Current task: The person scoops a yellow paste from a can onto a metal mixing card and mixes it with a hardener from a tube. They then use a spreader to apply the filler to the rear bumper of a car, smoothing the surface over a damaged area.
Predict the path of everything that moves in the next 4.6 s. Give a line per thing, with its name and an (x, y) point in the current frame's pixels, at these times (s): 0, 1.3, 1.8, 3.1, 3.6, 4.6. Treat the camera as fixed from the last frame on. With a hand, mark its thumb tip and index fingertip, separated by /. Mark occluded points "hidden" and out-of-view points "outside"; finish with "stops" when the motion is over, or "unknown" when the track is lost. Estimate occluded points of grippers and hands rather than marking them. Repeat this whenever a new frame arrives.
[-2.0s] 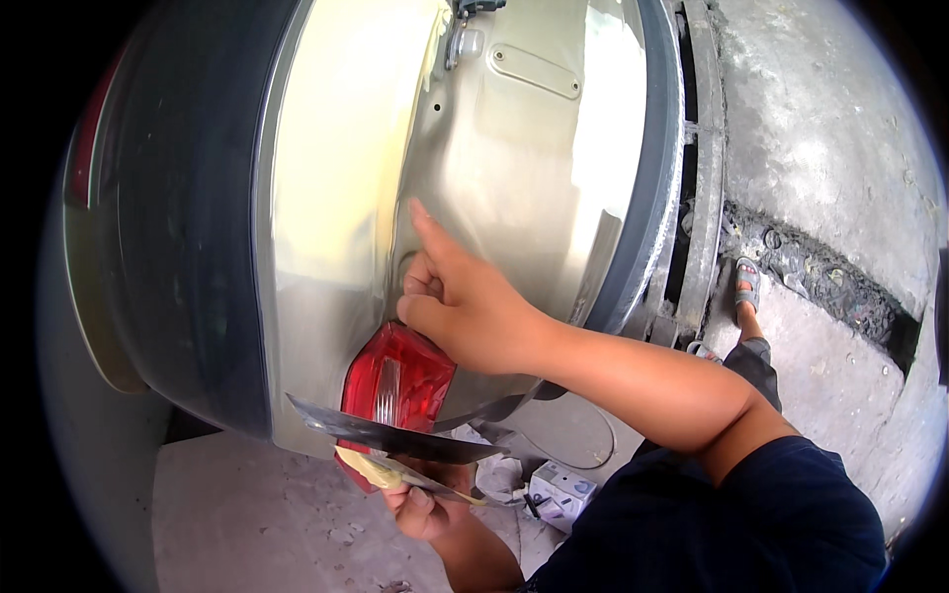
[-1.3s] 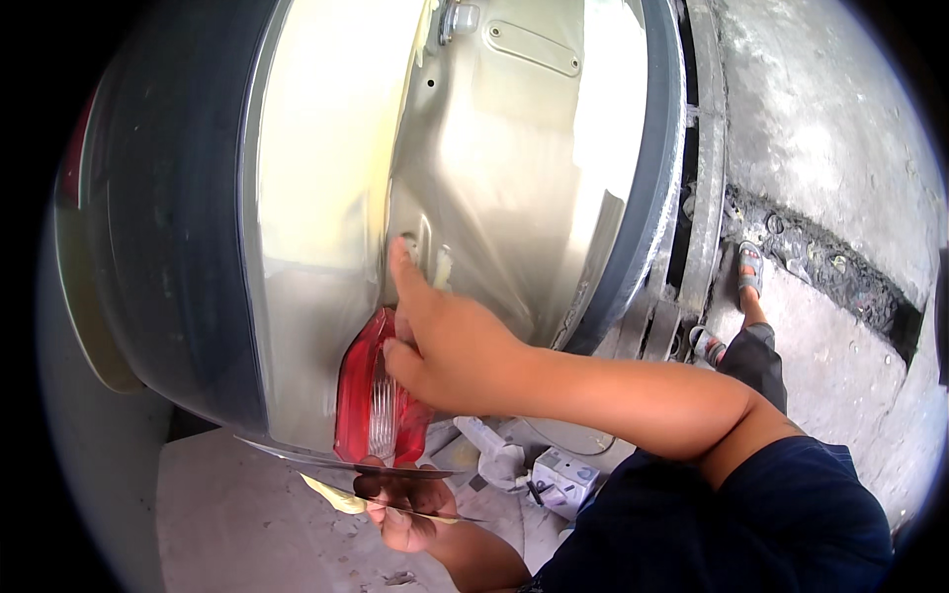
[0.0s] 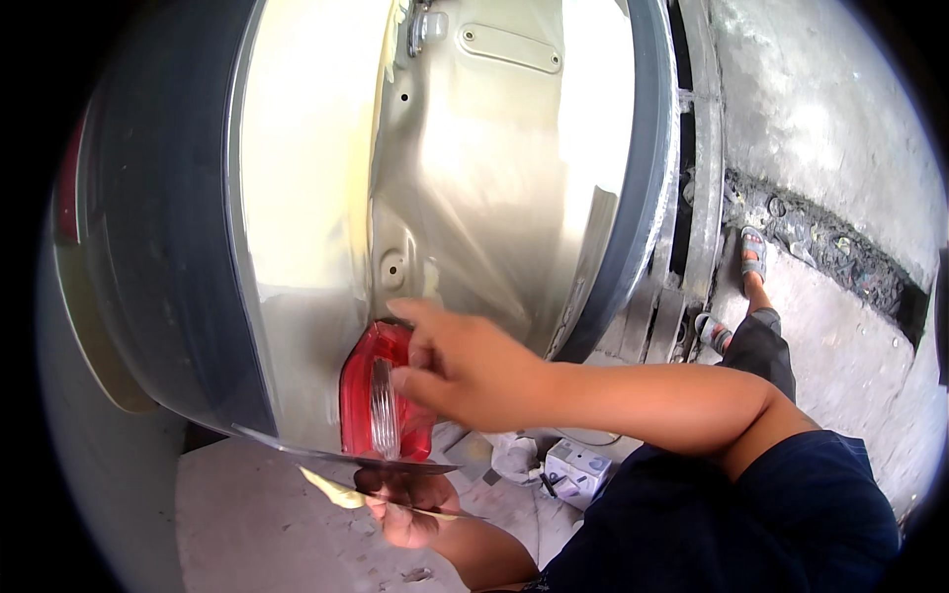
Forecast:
metal mixing card with yellow filler: (380, 498) (539, 221) (476, 239) (261, 392) stops
gray metal spreader: (348, 458) (585, 36) (586, 24) (416, 101) (423, 108) (430, 148)
left hand: (400, 505)/(362, 457) (513, 259)/(508, 211) (449, 271)/(438, 205) (253, 410)/(226, 382) stops
right hand: (407, 377)/(407, 327) (663, 86)/(547, 27) (650, 107)/(577, 53) (457, 140)/(398, 120) (465, 145)/(402, 126) (460, 187)/(402, 167)

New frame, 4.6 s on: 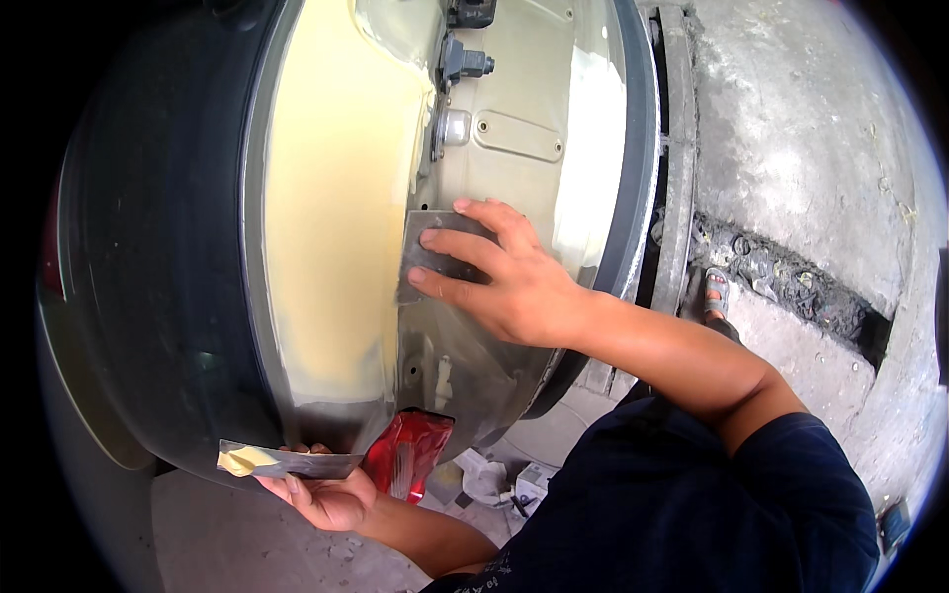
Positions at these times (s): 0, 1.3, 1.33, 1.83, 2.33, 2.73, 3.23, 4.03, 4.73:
gray metal spreader: (449, 256) (447, 185) (443, 180) (450, 147) (463, 138) (467, 127) (464, 110) (458, 131) (447, 196)
right hand: (474, 293)/(426, 279) (484, 224)/(425, 208) (481, 219)/(421, 204) (482, 184)/(428, 169) (491, 174)/(440, 159) (497, 162)/(443, 143) (500, 149)/(442, 127) (487, 172)/(436, 151) (474, 245)/(427, 213)

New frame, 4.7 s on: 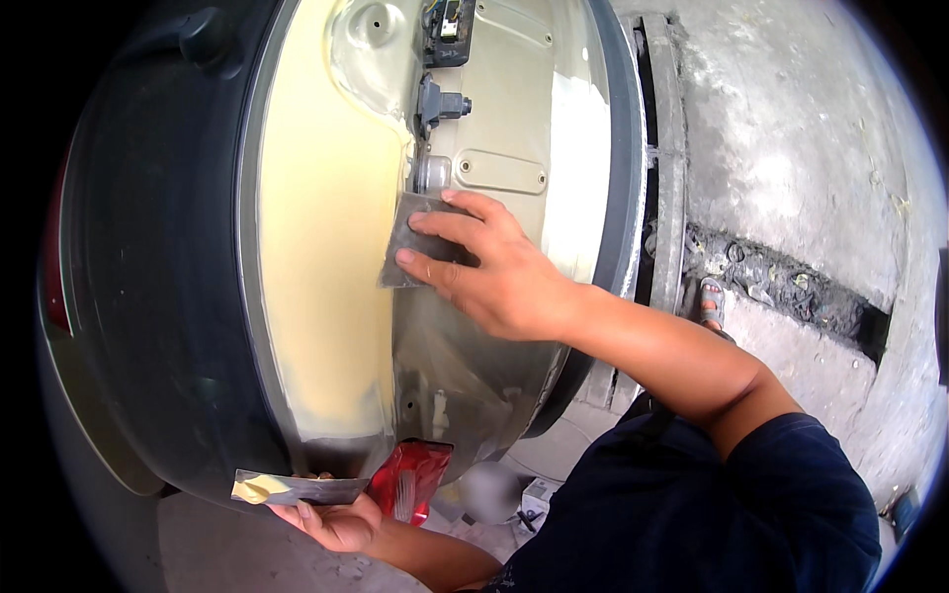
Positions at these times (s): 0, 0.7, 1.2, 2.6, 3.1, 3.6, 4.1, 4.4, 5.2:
metal mixing card with yellow filler: (300, 489) (300, 490) (349, 462) (353, 486) (364, 484) (358, 484) stops
gray metal spreader: (433, 242) (435, 308) (459, 389) (418, 273) (440, 406) (450, 180) (415, 228) (414, 317) (433, 223)
left hand: (301, 512)/(265, 482) (302, 512)/(263, 489) (354, 493)/(309, 454) (352, 511)/(309, 472) (366, 512)/(318, 466) (359, 507)/(309, 469) (361, 511)/(309, 470) (363, 516)/(318, 473) (360, 511)/(310, 469)
right hand: (461, 285)/(414, 260) (450, 350)/(409, 317) (473, 436)/(434, 397) (434, 323)/(413, 270) (468, 446)/(432, 407) (456, 228)/(448, 167) (426, 277)/(413, 221) (433, 368)/(411, 320) (452, 273)/(436, 219)

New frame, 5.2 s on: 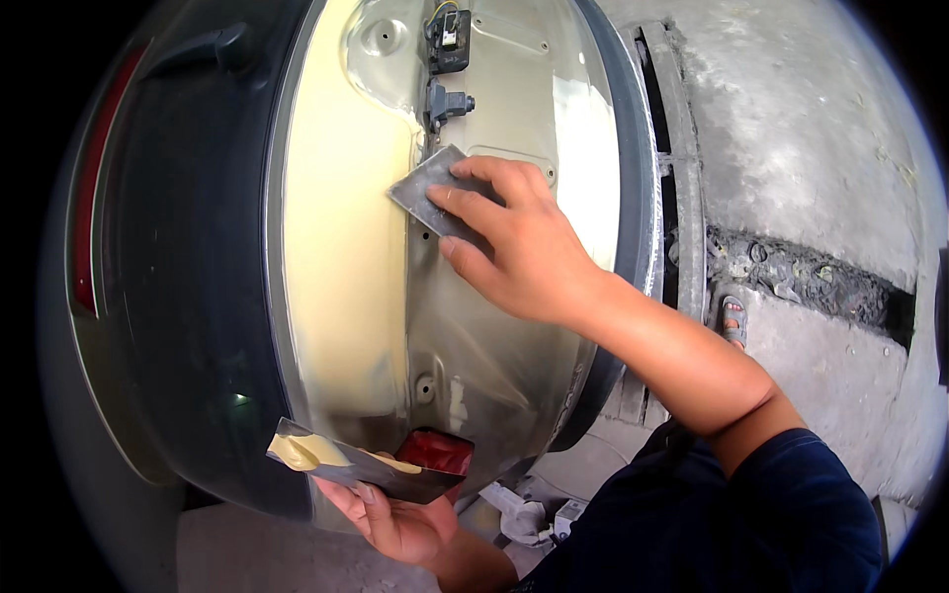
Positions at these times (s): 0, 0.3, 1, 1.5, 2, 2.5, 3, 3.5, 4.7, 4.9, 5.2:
metal mixing card with yellow filler: (363, 466) (364, 465) (358, 466) (364, 465) (368, 453) (364, 462) (371, 466) (393, 452) (376, 522) (376, 521) (371, 532)
gray metal spreader: (443, 197) (434, 304) (436, 146) (444, 327) (485, 222) (430, 182) (446, 352) (493, 355) (323, 463) (322, 466) (314, 478)
left hand: (366, 494)/(319, 448) (365, 491)/(318, 451) (363, 488)/(314, 447) (365, 491)/(320, 448) (370, 479)/(320, 434) (369, 490)/(317, 447) (372, 490)/(323, 447) (390, 480)/(355, 431) (390, 525)/(356, 466) (389, 527)/(357, 468) (380, 530)/(337, 479)
right hand: (463, 246)/(445, 192) (465, 360)/(432, 315) (448, 185)/(439, 140) (466, 372)/(439, 329) (501, 270)/(488, 220) (452, 230)/(437, 178) (468, 397)/(443, 352) (553, 387)/(517, 355) (408, 265)/(419, 178) (408, 306)/(420, 220) (408, 364)/(417, 270)

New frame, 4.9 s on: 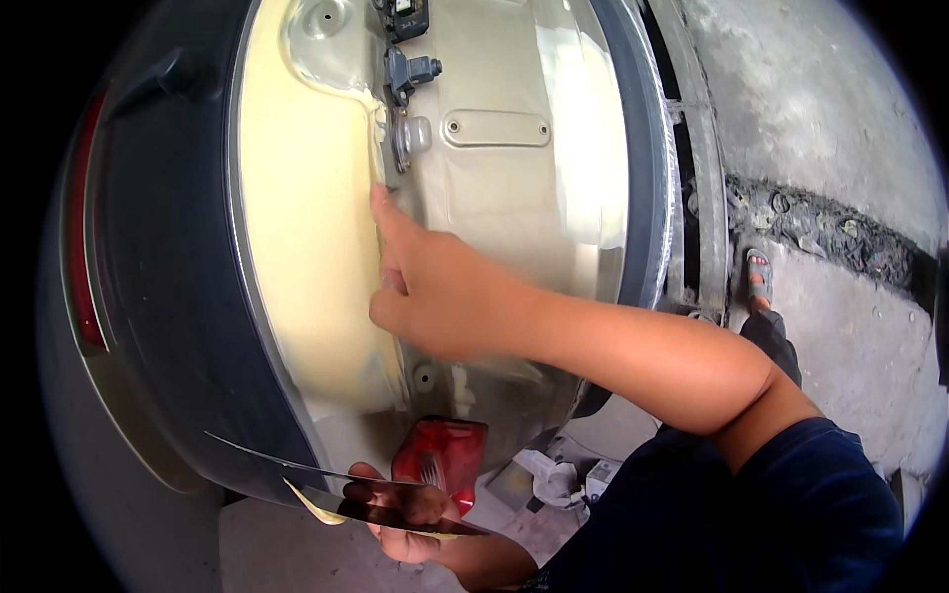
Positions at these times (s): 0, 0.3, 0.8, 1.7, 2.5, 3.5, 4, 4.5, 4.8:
metal mixing card with yellow filler: (380, 522) (379, 531) (374, 533) (437, 505) (450, 511) (477, 461) (318, 474) stops
gray metal spreader: (323, 471) (319, 482) (317, 485) (413, 437) (539, 500) (506, 446) (520, 378) (461, 407) (428, 421)
left hand: (393, 527)/(357, 471) (388, 527)/(341, 481) (382, 524)/(340, 484) (430, 521)/(412, 468) (483, 532)/(447, 508) (474, 482)/(451, 429) (321, 490)/(294, 459) stops
right hand: (387, 302)/(395, 204) (399, 360)/(400, 257) (401, 292)/(414, 194) (491, 401)/(473, 391) (560, 506)/(550, 470) (561, 479)/(500, 479) (528, 376)/(486, 350) (446, 380)/(413, 385) (408, 394)/(390, 395)

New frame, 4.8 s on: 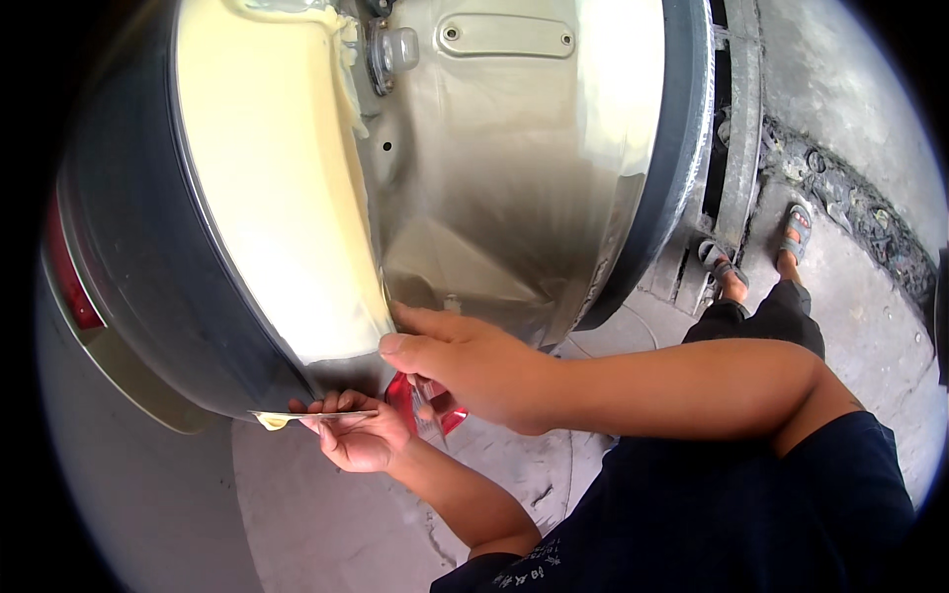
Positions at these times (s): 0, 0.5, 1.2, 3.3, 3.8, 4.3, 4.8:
gray metal spreader: (417, 371) (425, 361) (419, 381) (431, 284) (403, 271) (373, 280) (373, 343)
right hand: (394, 349)/(378, 337) (401, 335)/(381, 323) (384, 342)/(385, 318) (393, 234)/(372, 265) (355, 208)/(345, 236) (337, 240)/(344, 261) (337, 304)/(351, 297)

